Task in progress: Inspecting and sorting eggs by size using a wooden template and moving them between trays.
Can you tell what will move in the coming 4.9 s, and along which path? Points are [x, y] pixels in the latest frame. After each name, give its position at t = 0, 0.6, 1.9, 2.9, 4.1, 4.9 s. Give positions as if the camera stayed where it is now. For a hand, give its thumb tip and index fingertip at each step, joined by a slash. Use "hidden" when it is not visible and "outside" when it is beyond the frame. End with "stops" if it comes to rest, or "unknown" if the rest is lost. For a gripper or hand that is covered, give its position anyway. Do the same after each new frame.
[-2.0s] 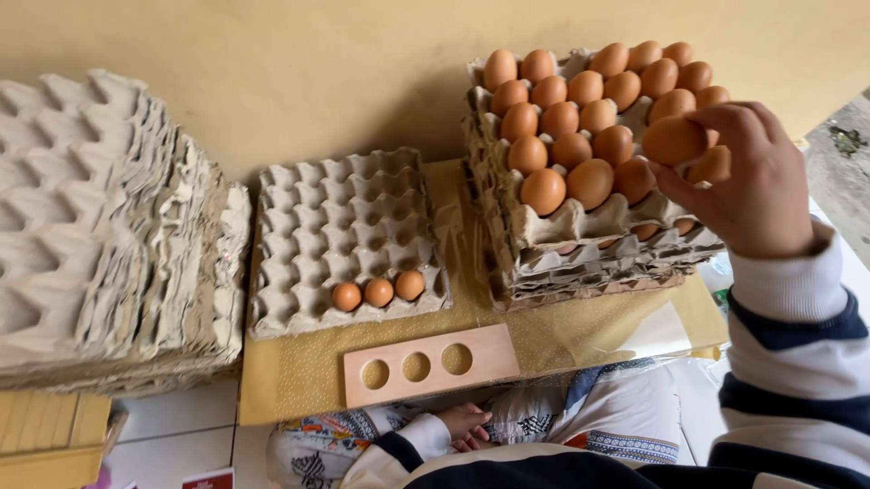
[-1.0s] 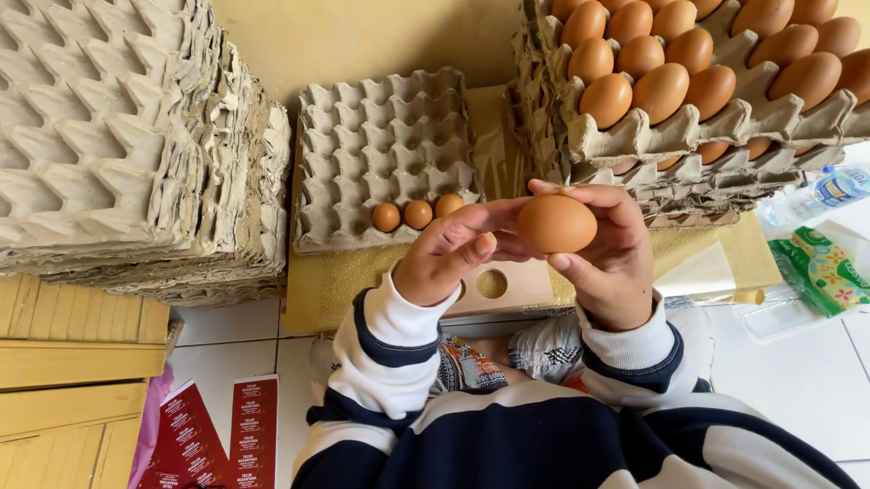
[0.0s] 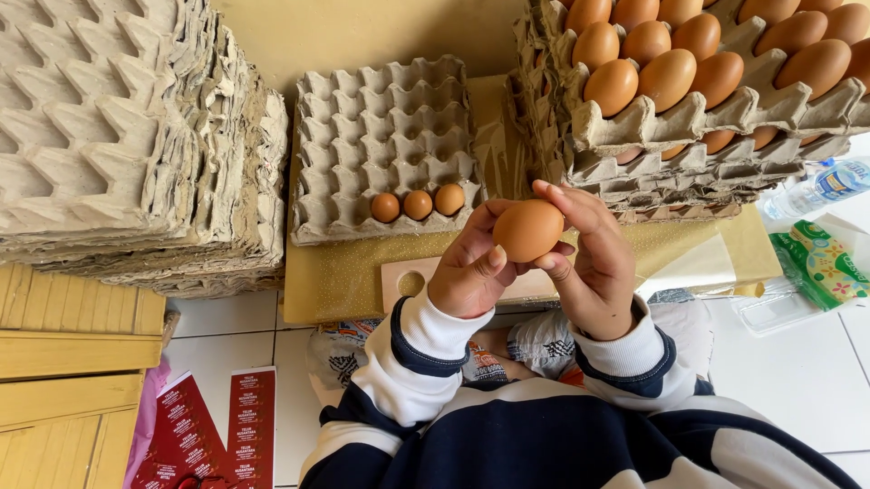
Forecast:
brown egg: [527, 230] [516, 221] [507, 224] [536, 226] [537, 239] [526, 241]
left hand: [501, 253]/[522, 200] [509, 258]/[494, 204] [532, 256]/[478, 217] [554, 255]/[542, 226] [550, 279]/[527, 210] [523, 268]/[524, 203]
right hand: [537, 259]/[546, 188] [534, 244]/[533, 219] [528, 260]/[532, 229] [541, 256]/[550, 191] [565, 261]/[535, 213] [549, 267]/[548, 199]

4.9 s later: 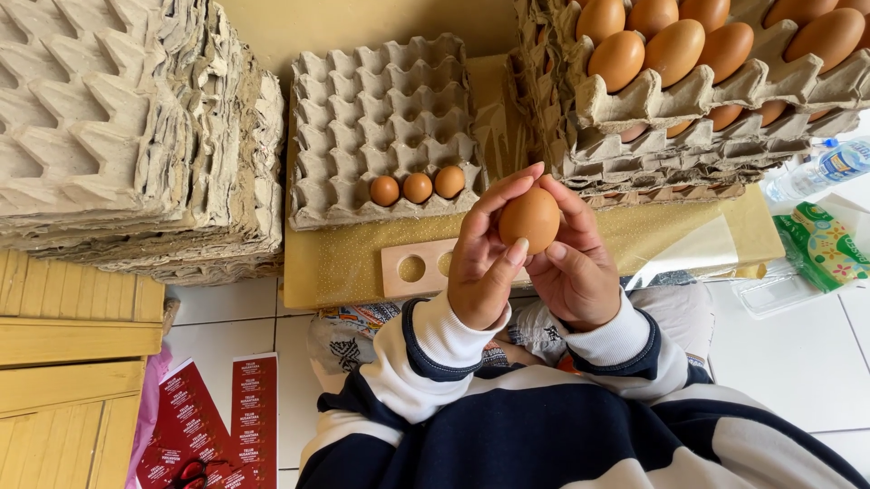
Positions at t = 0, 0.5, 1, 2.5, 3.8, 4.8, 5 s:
brown egg: [529, 220] [524, 225] [524, 228] [519, 232] [521, 237] [533, 233] [535, 233]
left hand: [526, 245]/[527, 179] [520, 247]/[523, 188] [516, 247]/[522, 189] [515, 244]/[518, 199] [526, 255]/[527, 202] [514, 243]/[498, 226] [502, 242]/[512, 229]
right hand: [552, 247]/[551, 178] [547, 252]/[549, 184] [547, 254]/[547, 185] [541, 259]/[544, 190] [539, 269]/[551, 204] [551, 261]/[562, 193] [551, 263]/[562, 194]

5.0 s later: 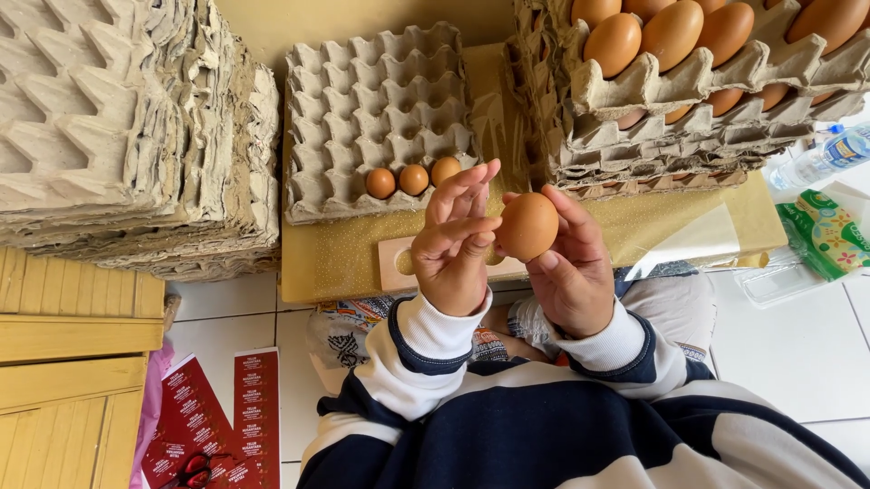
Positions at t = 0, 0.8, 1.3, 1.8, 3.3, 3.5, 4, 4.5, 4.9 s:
left hand: [492, 236]/[502, 223] [510, 239]/[523, 184] [510, 242]/[523, 188] [507, 243]/[520, 187] [522, 237]/[521, 189] [525, 239]/[516, 191] [525, 256]/[520, 185] [538, 264]/[520, 192] [532, 258]/[513, 207]
right hand: [545, 257]/[555, 186] [540, 255]/[556, 189] [539, 257]/[555, 191] [540, 257]/[554, 192] [536, 257]/[557, 193] [537, 257]/[550, 188] [531, 257]/[548, 196] [548, 249]/[544, 194] [561, 246]/[538, 194]

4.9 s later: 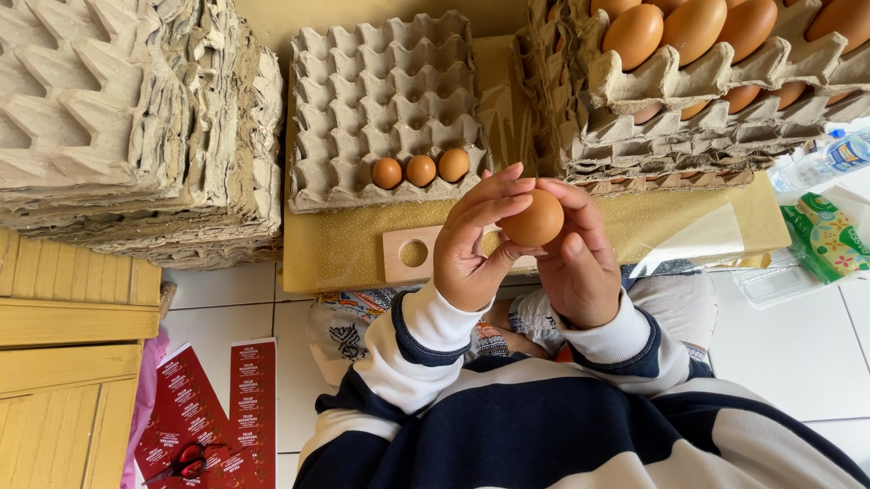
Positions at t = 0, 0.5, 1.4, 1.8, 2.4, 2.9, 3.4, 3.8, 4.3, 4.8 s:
brown egg: [531, 217] [538, 221] [539, 236] [539, 239] [535, 241] [529, 241] [528, 230] [525, 231] [518, 234] [522, 239]
left hand: [543, 248]/[526, 196] [551, 248]/[537, 214] [553, 257]/[530, 206] [553, 271]/[529, 206] [553, 294]/[531, 204] [535, 296]/[524, 198] [533, 283]/[519, 185] [531, 279]/[516, 185] [529, 283]/[505, 195] [543, 283]/[513, 203]
right hand: [572, 238]/[549, 186] [532, 253]/[559, 190] [544, 269]/[546, 200] [563, 259]/[554, 203] [567, 247]/[545, 207] [564, 235]/[527, 213] [566, 210]/[510, 208] [558, 215]/[507, 211] [551, 224]/[505, 222] [553, 231]/[518, 219]

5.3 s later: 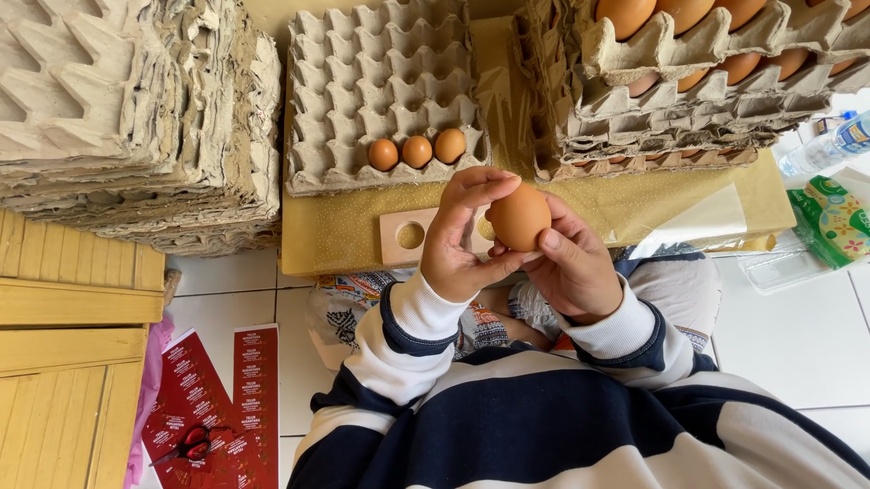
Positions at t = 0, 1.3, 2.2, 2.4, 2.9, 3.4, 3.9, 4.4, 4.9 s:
brown egg: [521, 217] [514, 224] [519, 215] [516, 217] [512, 215] [507, 207] [513, 209] [513, 214] [503, 213]
left hand: [538, 253]/[510, 179] [476, 197]/[457, 197] [521, 272]/[501, 176] [518, 257]/[509, 179] [517, 256]/[502, 174] [491, 244]/[502, 169] [508, 249]/[506, 168] [502, 246]/[509, 173] [482, 247]/[507, 173]
right hand: [546, 238]/[517, 195] [527, 257]/[520, 195] [538, 243]/[536, 175] [525, 250]/[540, 183] [543, 237]/[546, 194] [539, 231]/[545, 191] [549, 225]/[544, 191] [541, 227]/[538, 199] [529, 229]/[520, 202]

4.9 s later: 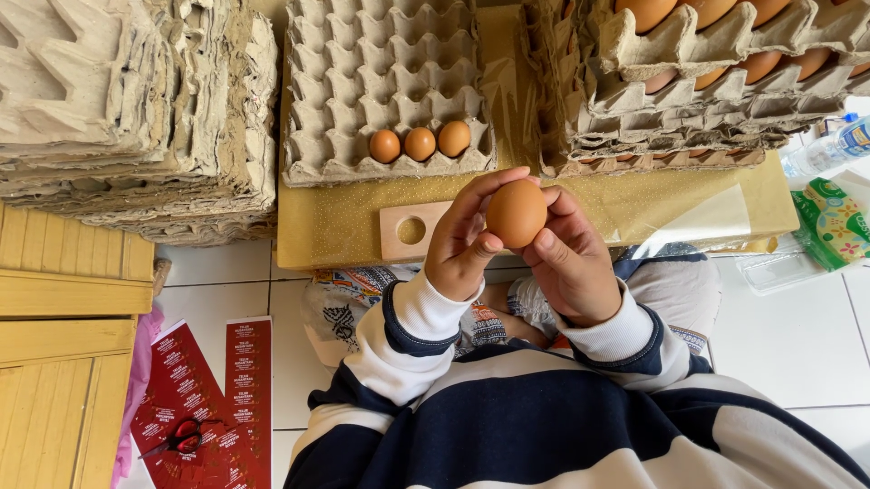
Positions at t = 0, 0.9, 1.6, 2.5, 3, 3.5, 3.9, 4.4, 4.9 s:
left hand: [496, 249]/[522, 172] [511, 246]/[528, 177] [511, 239]/[522, 173] [503, 236]/[510, 192] [488, 224]/[508, 201] [479, 218]/[507, 193] [491, 222]/[522, 169] [490, 235]/[512, 170] [491, 243]/[486, 170]
right hand: [542, 231]/[533, 202] [532, 244]/[529, 181] [519, 247]/[544, 175] [525, 255]/[552, 183] [502, 261]/[545, 168] [502, 259]/[537, 163] [499, 261]/[539, 165] [499, 258]/[535, 171] [495, 257]/[529, 170]

